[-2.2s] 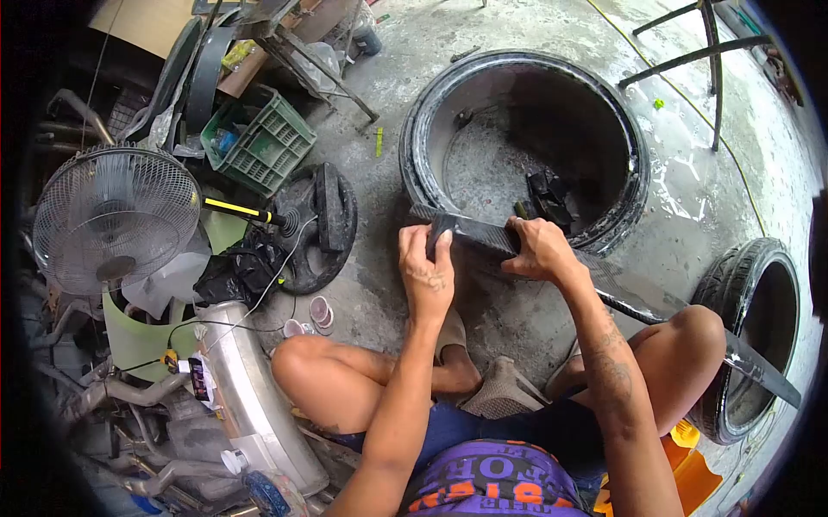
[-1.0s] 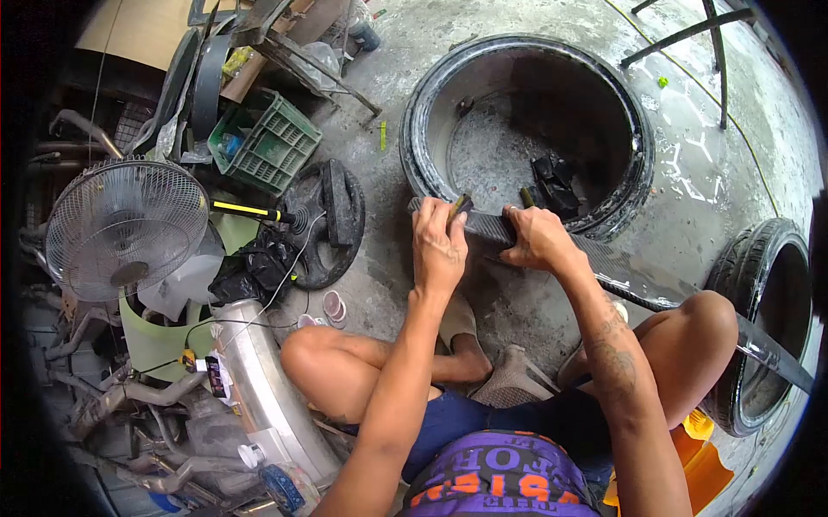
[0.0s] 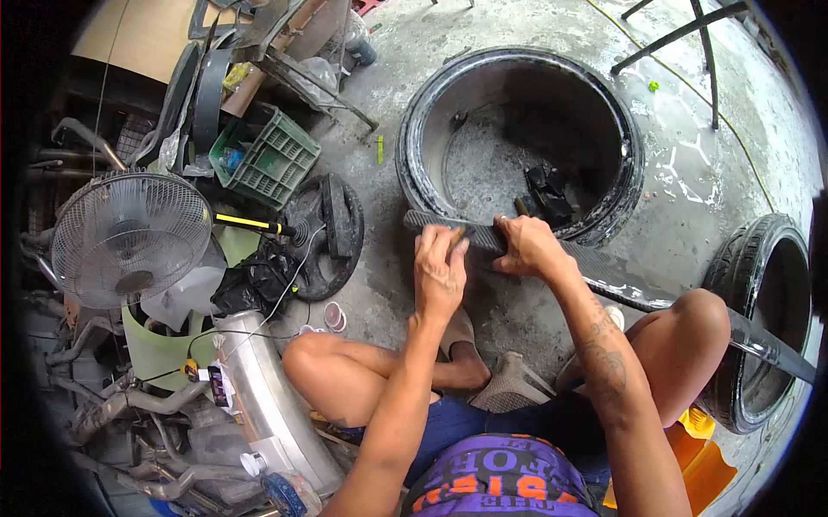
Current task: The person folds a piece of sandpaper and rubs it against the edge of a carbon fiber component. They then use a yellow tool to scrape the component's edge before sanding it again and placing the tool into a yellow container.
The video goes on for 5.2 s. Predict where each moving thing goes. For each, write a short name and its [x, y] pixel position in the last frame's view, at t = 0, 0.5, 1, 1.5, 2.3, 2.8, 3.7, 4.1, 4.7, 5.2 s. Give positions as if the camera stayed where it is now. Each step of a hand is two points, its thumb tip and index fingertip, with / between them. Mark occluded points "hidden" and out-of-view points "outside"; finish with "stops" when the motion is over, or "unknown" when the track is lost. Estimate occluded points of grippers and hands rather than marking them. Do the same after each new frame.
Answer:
yellow tool wrapped in dark sandpaper: [454, 238] [423, 237] hidden hidden [455, 226] [457, 233] [451, 216] [451, 269] [439, 258] [456, 234]
left hand: [463, 238]/[458, 231] [429, 239]/[416, 228] [461, 293]/[468, 239] [454, 282]/[458, 233] [457, 230]/[454, 219] [460, 234]/[459, 225] [458, 221]/[452, 212] [452, 281]/[439, 228] [445, 263]/[435, 249] [460, 239]/[456, 230]

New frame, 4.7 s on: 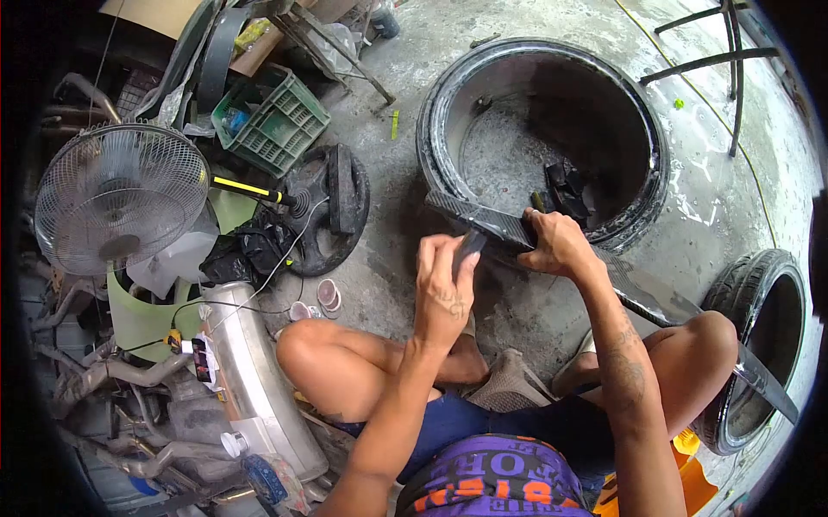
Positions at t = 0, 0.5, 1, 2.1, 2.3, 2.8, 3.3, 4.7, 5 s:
yellow tool wrapped in dark sandpaper: [467, 248] [486, 225] [486, 212] [492, 265] [500, 273] [465, 236] [494, 228] [507, 220] [508, 219]
left hand: [473, 255]/[463, 238] [489, 230]/[485, 220] [485, 216]/[483, 207] [490, 275]/[489, 264] [494, 279]/[488, 277] [475, 235]/[466, 225] [503, 228]/[496, 218] [513, 224]/[508, 216] [511, 221]/[504, 213]

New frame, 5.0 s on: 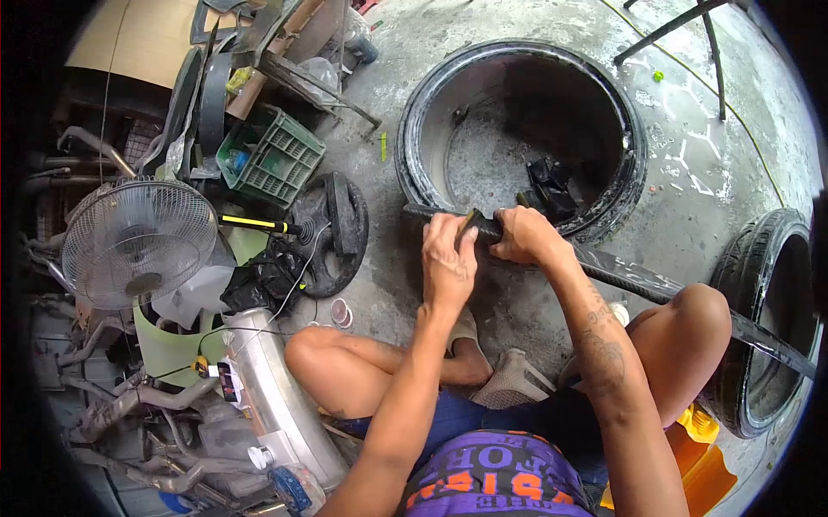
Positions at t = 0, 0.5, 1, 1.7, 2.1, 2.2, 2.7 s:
long black carbon fiber strip: [605, 266] [607, 267] [604, 266] [582, 265] [598, 263] [599, 266] [605, 269]
yellow tool wrapped in dark sandpaper: [467, 224] [466, 223] [429, 211] [424, 218] [430, 222] [453, 231] [462, 219]
left hand: [470, 225]/[463, 219] [474, 227]/[466, 223] [430, 216]/[425, 211] [427, 223]/[421, 218] [433, 228]/[427, 219] [454, 238]/[451, 225] [461, 228]/[463, 217]
right hand: [496, 248]/[505, 227] [495, 250]/[504, 229] [496, 250]/[507, 229] [456, 212]/[500, 223] [513, 254]/[518, 226] [513, 251]/[516, 226] [517, 238]/[517, 231]

